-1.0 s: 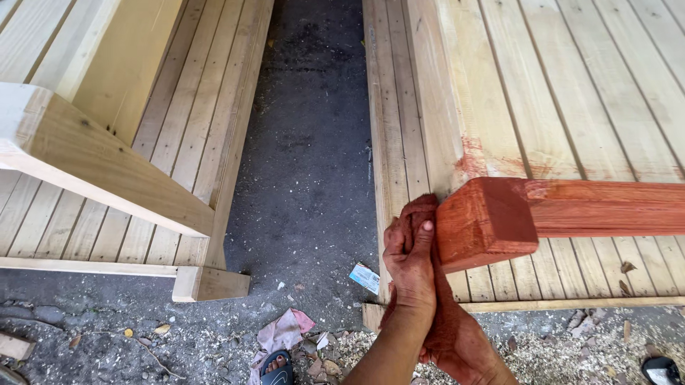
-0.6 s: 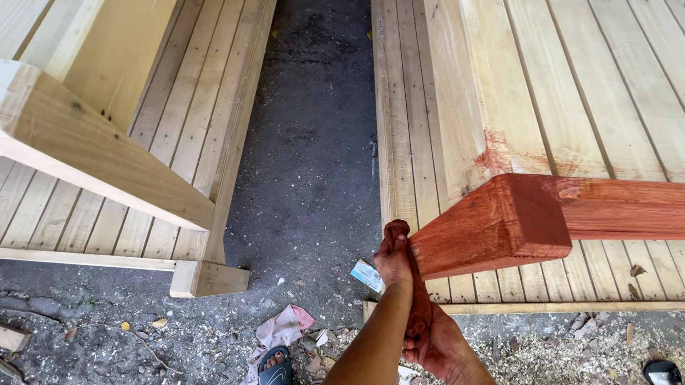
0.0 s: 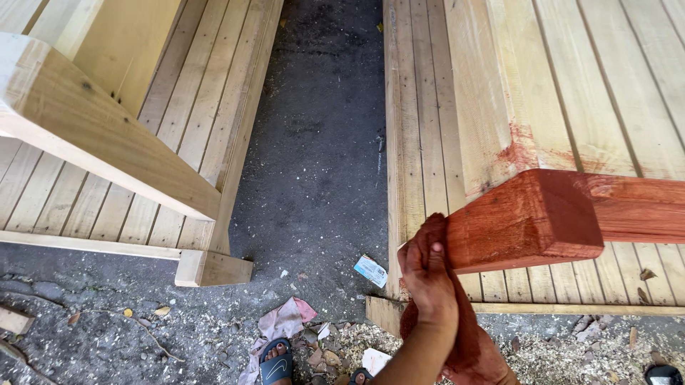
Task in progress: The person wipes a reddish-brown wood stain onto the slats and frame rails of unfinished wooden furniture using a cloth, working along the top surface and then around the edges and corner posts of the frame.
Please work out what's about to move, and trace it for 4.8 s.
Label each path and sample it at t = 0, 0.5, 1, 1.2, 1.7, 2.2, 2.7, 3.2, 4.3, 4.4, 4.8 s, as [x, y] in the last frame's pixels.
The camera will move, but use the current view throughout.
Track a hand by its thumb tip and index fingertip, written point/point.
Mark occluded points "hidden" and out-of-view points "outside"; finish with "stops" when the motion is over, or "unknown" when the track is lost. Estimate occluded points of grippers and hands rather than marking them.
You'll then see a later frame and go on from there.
reddish-brown stained cloth: [452, 291] [432, 295] [422, 297] [414, 293] [420, 295] [408, 295] [412, 298] [428, 314] [433, 305] [445, 304] [514, 292]
left hand: [437, 234]/[431, 217] [415, 239]/[405, 227] [408, 240]/[405, 227] [398, 244]/[395, 233] [403, 237]/[403, 230] [384, 240]/[384, 231] [389, 243]/[393, 236] [406, 261]/[404, 256] [410, 242]/[411, 230] [423, 235]/[423, 219] [490, 224]/[497, 199]
right hand: [454, 290]/[429, 271] [452, 284]/[413, 268] [432, 302]/[409, 298] [415, 286]/[403, 293] [430, 305]/[413, 307] [409, 290]/[398, 297] [414, 299]/[401, 304] [441, 328]/[420, 328] [448, 312]/[423, 308] [459, 314]/[434, 308] [541, 335]/[494, 300]

